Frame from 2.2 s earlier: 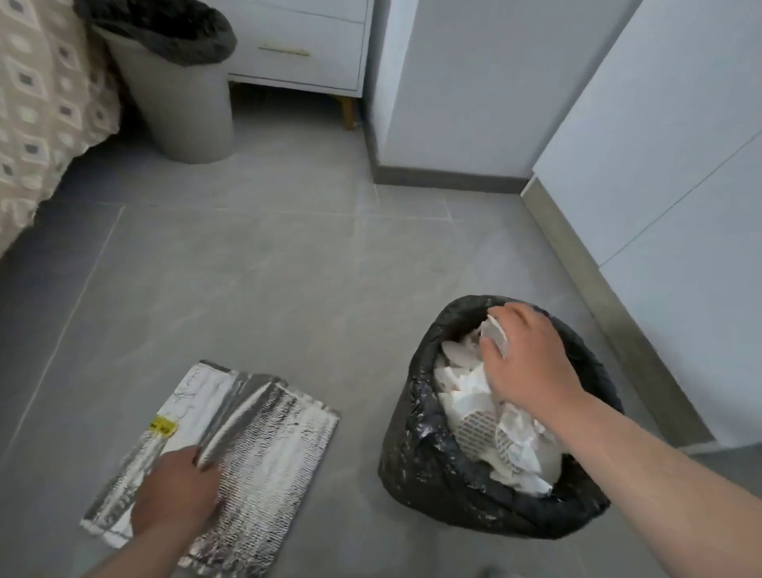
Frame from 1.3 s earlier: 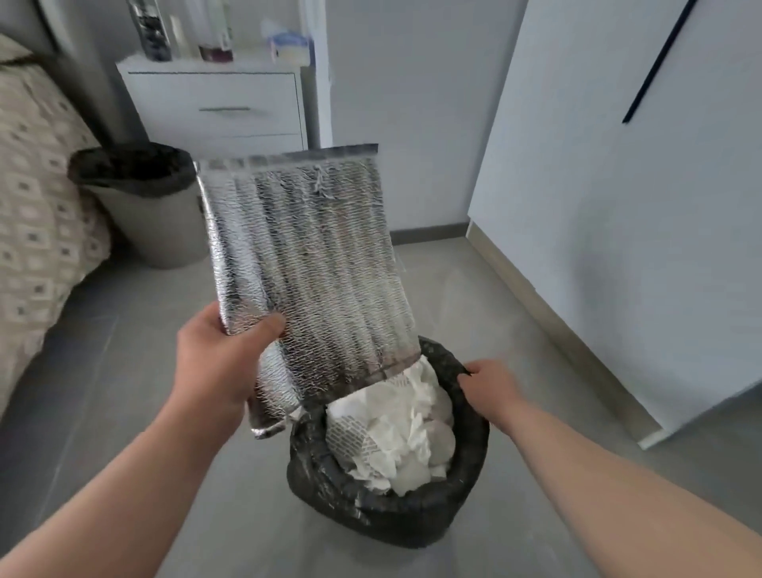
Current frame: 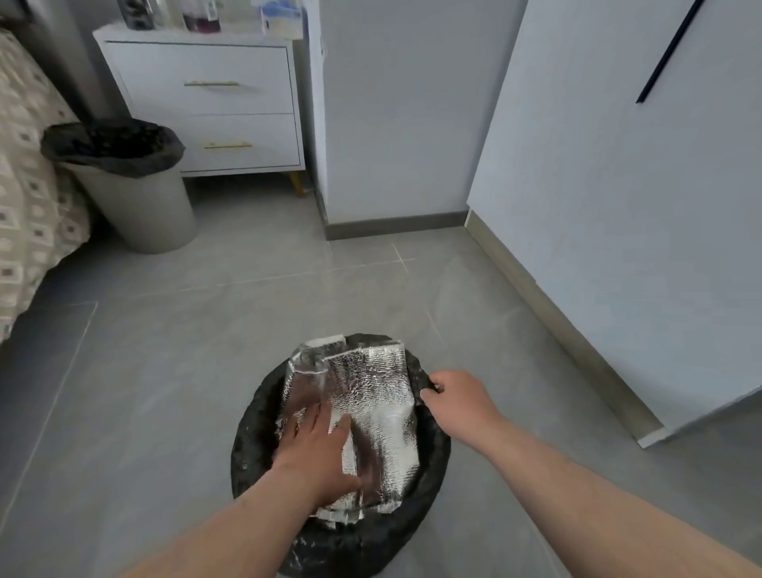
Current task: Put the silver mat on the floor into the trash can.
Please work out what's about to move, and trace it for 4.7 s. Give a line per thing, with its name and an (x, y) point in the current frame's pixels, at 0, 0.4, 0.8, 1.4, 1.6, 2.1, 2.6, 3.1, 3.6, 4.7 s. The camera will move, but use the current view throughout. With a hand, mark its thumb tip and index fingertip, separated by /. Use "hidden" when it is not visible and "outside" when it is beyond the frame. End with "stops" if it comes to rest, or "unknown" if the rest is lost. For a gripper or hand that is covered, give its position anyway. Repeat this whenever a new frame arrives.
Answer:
silver foil mat: (355, 423) (351, 422) outside stops
black bag-covered trash can: (342, 459) (341, 459) (342, 461) (325, 437) (314, 399) (260, 162) hidden hidden hidden hidden
left hand: (364, 475)/(349, 403) (355, 455)/(342, 389) (249, 430)/(228, 420) (235, 419)/(248, 422) (237, 376)/(248, 378) (154, 149)/(168, 147) unknown
right hand: (428, 391)/(440, 406) (428, 390)/(441, 399) (425, 388)/(434, 401) (435, 390)/(428, 390) (414, 367)/(399, 366) (415, 174)/(395, 161) unknown

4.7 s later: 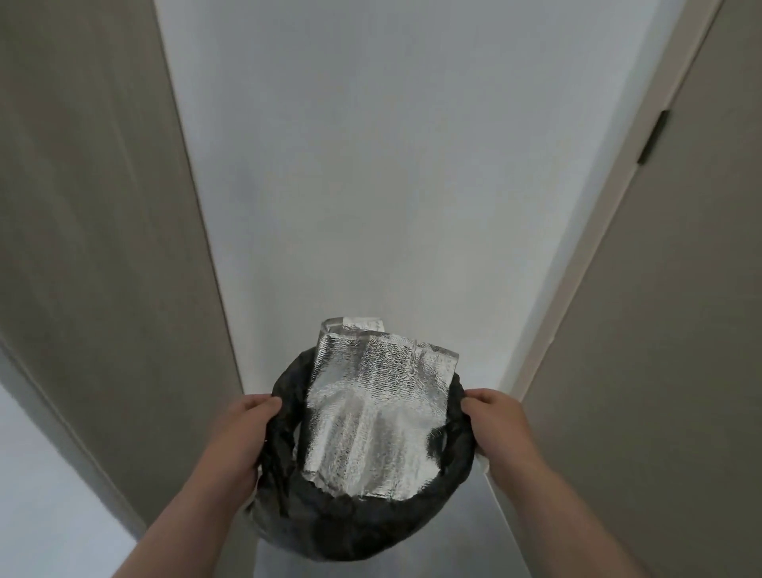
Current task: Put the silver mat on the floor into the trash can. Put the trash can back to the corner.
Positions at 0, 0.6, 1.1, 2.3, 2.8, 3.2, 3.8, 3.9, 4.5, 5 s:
black bag-covered trash can: (363, 453) (365, 354) (336, 394) (310, 481) (308, 487) (310, 472) (310, 472) (310, 472) hidden hidden
left hand: (282, 402)/(288, 406) (300, 353)/(307, 354) (287, 405)/(292, 402) (276, 496)/(282, 484) (273, 501)/(277, 491) (278, 463)/(280, 463) (282, 364)/(284, 364) (278, 356)/(283, 350) (107, 356)/(133, 340) unknown
right hand: (464, 411)/(448, 407) (418, 342)/(407, 339) (376, 387)/(370, 385) (346, 473)/(345, 475) (345, 483)/(343, 483) (333, 454)/(333, 452) (326, 357)/(326, 357) (327, 338)/(326, 338) (240, 287)/(241, 289) outside

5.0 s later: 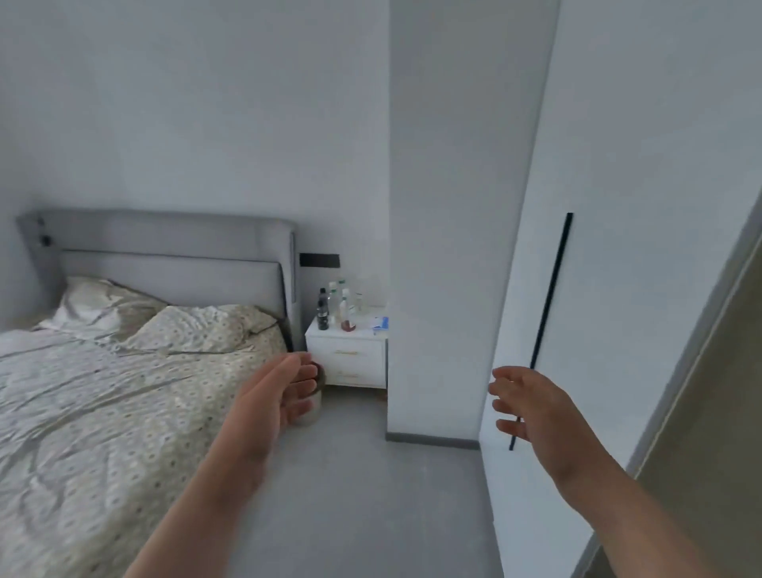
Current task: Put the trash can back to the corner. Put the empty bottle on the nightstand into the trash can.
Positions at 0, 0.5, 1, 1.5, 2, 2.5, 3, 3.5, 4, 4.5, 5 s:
dark bottle with black cap: (323, 316) (323, 316) (323, 316) (323, 316) (323, 316) (323, 316) (316, 315) (316, 317) (288, 304) (276, 341) (288, 387)
clear bottle with reddish residue: (346, 315) (346, 315) (346, 315) (346, 315) (346, 315) (346, 315) (341, 313) (341, 309) (319, 283) (294, 320) (297, 356)
left hand: (301, 361)/(315, 360) (235, 344)/(248, 342) (273, 282)/(281, 283) (260, 253)/(268, 254) (279, 250)/(282, 250) (306, 259)/(305, 260) (315, 297)/(316, 297) (313, 298)/(314, 298) (286, 285)/(287, 281) (273, 321)/(274, 319) (285, 369)/(286, 369)
right hand: (492, 379)/(486, 374) (373, 343)/(366, 340) (373, 283)/(368, 281) (328, 257)/(326, 256) (326, 248)/(328, 251) (336, 264)/(340, 265) (334, 292)/(340, 293) (335, 292)/(340, 291) (315, 269)/(318, 265) (293, 309)/(294, 304) (296, 350)/(297, 344)

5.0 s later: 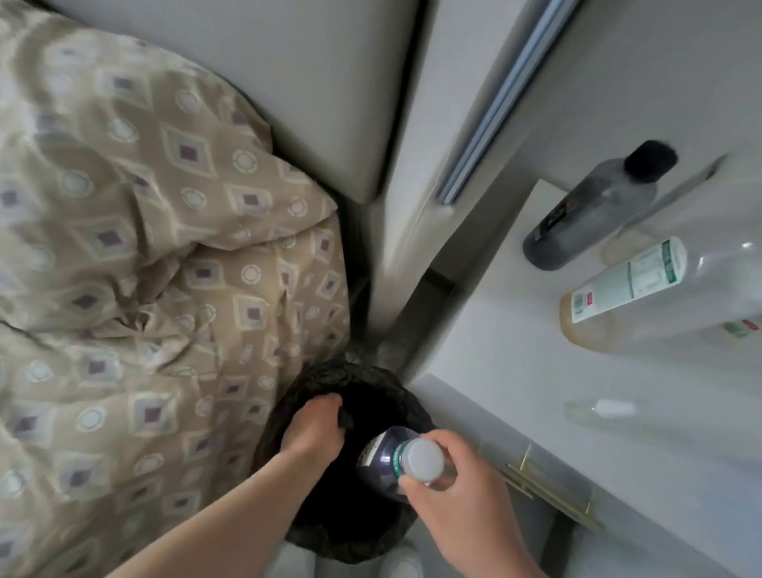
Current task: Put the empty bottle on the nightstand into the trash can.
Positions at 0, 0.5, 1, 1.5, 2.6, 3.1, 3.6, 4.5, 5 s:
dark bottle with black cap: (343, 418) hidden hidden hidden hidden hidden hidden hidden (326, 441)
clear bottle with reddish residue: (393, 461) (397, 456) (377, 423) (372, 414) hidden hidden (373, 418) stops
small clear spray bottle: (601, 411) (601, 411) (601, 411) (601, 411) (601, 411) (619, 406) (450, 405) (324, 449) hidden
clear bottle with white cap: (655, 292) (655, 292) (655, 292) (655, 292) (655, 292) (655, 292) (701, 252) (375, 465) (376, 446)
left hand: (340, 426)/(345, 414) (330, 417)/(328, 412) (308, 437)/(295, 406) (296, 446)/(289, 414) (665, 448)/(652, 369) (634, 408)/(635, 401) (481, 433)/(499, 408) (328, 460)/(325, 465) (334, 457)/(324, 456)
right hand: (398, 492)/(413, 453) (399, 476)/(410, 448) (367, 431)/(373, 414) (362, 419)/(369, 400) outside outside outside (364, 460)/(382, 432) (368, 450)/(379, 430)

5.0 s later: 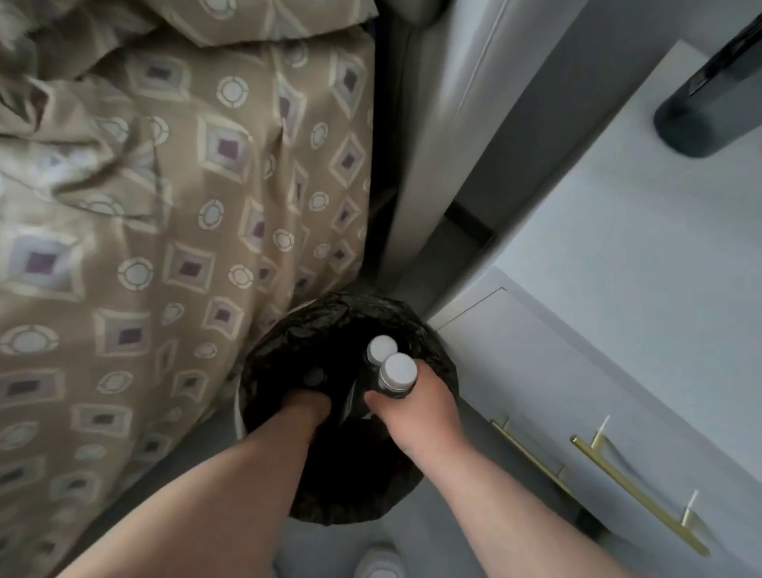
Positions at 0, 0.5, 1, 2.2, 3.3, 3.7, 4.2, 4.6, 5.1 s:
clear bottle with white cap: (379, 393) (379, 388) (370, 394) hidden hidden (319, 451) stops
dark bottle with black cap: (712, 95) (712, 95) (712, 95) (712, 95) (355, 42) (201, 199) (315, 369) hidden hidden
clear bottle with white cap: outside outside outside outside outside (570, 172) (399, 372) (386, 380) (391, 435)
left hand: (322, 403)/(310, 402) (296, 363)/(285, 339) (272, 360)/(265, 329) outside unknown
right hand: (368, 393)/(386, 371) (365, 389)/(383, 372) (342, 401)/(369, 384) unknown

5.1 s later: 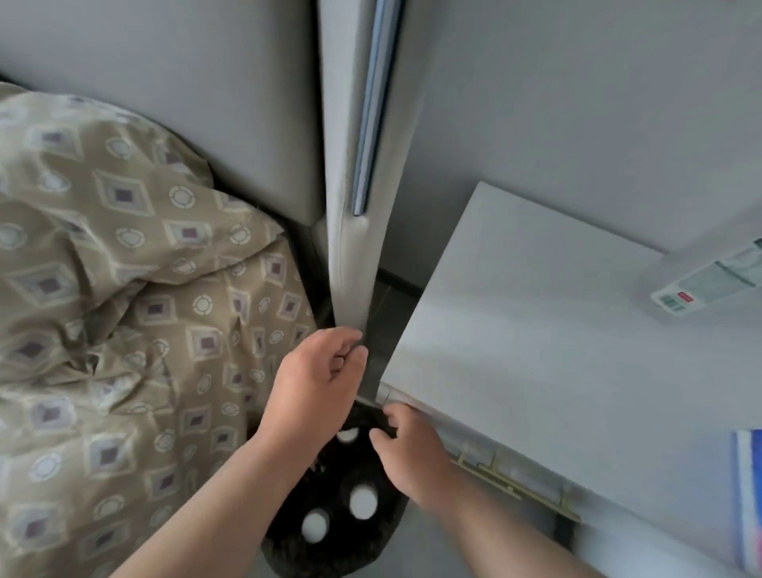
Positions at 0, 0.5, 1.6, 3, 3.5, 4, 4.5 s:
grey trash can with black liner: (337, 501) (337, 501) (337, 501) (337, 501) (324, 485) (333, 481) (300, 525)
clear bottle with white cap: (708, 277) (708, 277) (714, 222) (299, 473) (319, 471) (317, 484) (317, 484)
left hand: (358, 344)/(363, 328) (509, 390)/(476, 316) (518, 393)/(490, 311) (231, 526)/(237, 504) (255, 512)/(262, 511) (255, 485)/(261, 473) (159, 525)/(178, 505)
right hand: (371, 427)/(377, 407) (561, 413)/(549, 408) outside (296, 433)/(314, 423) (345, 421)/(350, 428) (394, 450)/(387, 452) (398, 483)/(389, 481)

